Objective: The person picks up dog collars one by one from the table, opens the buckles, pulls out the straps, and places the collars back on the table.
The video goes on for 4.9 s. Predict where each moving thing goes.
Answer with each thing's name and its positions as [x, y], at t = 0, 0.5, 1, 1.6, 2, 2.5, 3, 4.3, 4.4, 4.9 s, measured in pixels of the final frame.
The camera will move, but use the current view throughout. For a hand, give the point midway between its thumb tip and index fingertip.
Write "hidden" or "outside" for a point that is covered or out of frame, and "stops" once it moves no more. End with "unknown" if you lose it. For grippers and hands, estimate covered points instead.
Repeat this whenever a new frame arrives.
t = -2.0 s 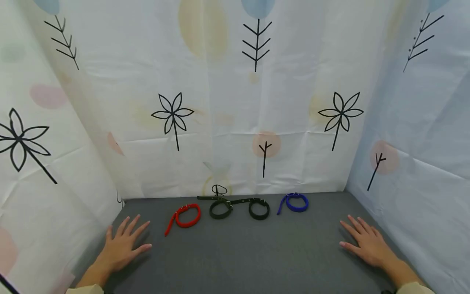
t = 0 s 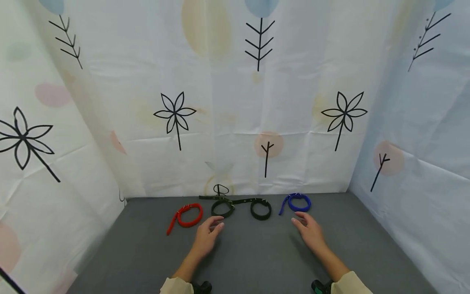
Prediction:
black dog collar: [261, 208] [261, 208] [261, 208] [260, 209] [258, 214] [265, 218] [272, 224] [264, 233] [264, 233] [259, 235]
left hand: [222, 222] [236, 218] [250, 213] [254, 211] [253, 214] [263, 222] [271, 228] [258, 227] [258, 226] [256, 234]
right hand: [294, 217] [281, 212] [273, 207] [268, 206] [269, 211] [275, 214] [278, 215] [263, 230] [263, 230] [260, 231]

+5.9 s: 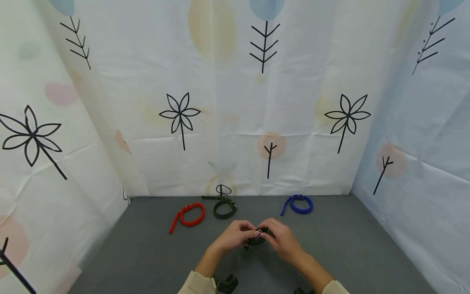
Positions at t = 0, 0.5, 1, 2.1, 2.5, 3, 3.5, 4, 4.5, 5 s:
black dog collar: [257, 237] [258, 237] [258, 235] [249, 234] [250, 233] [250, 230] [252, 231] [251, 229] [254, 227] [256, 224]
left hand: [257, 234] [256, 233] [255, 231] [249, 232] [250, 229] [246, 227] [247, 232] [245, 230] [246, 231] [247, 233]
right hand: [258, 233] [262, 230] [264, 226] [252, 231] [255, 228] [259, 223] [250, 235] [257, 225] [269, 213] [263, 216]

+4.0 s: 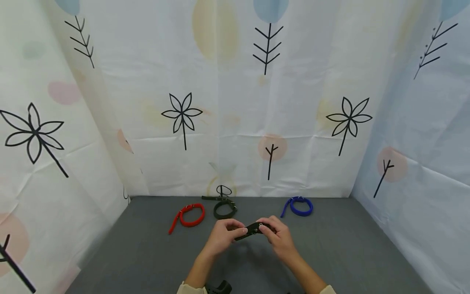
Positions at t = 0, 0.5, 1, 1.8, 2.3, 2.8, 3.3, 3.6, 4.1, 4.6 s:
left hand: [245, 231] [246, 232] [247, 234] [249, 232] [251, 233] [252, 238] [253, 240] [251, 233] stops
right hand: [258, 226] [270, 214] [264, 217] [259, 225] [258, 225] [259, 229] [259, 227] [260, 224] stops

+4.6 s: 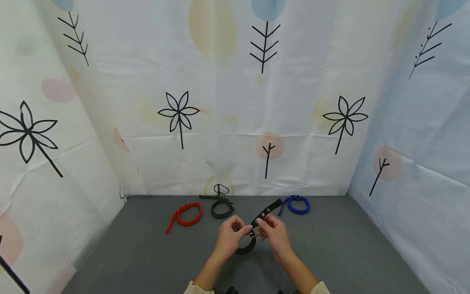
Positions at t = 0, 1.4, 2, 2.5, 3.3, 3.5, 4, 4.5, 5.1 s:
black dog collar: [251, 233] [244, 232] [243, 230] [242, 234] [244, 239] [244, 242] [244, 244] [243, 244] [244, 254]
left hand: [247, 229] [241, 222] [236, 218] [240, 223] [239, 224] [239, 224] [239, 226] [242, 226] [242, 236]
right hand: [255, 223] [249, 236] [253, 238] [249, 229] [249, 233] [250, 234] [249, 231] [248, 229] [249, 239]

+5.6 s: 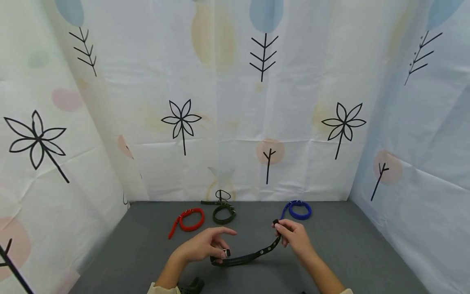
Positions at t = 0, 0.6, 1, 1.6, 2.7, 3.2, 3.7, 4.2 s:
black dog collar: [246, 258] [250, 260] [254, 253] [253, 243] [253, 237] stops
left hand: [230, 246] [214, 238] [207, 236] [199, 231] [198, 231] [199, 229] [214, 213] [216, 210]
right hand: [272, 227] [302, 229] [311, 236] stops

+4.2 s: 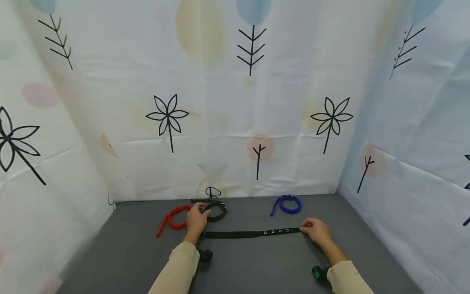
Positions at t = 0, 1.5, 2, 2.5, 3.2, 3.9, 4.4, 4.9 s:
olive green dog collar: [214, 211] [227, 217] [232, 227] [234, 231] [237, 235] [239, 235] [242, 231] [242, 233]
left hand: [206, 208] [216, 216] [221, 225] [222, 228] [226, 233] [227, 233] [233, 229] [240, 227]
right hand: [302, 230] [302, 230] [301, 230] [301, 225] [256, 223] [243, 226] [243, 228] [239, 233]

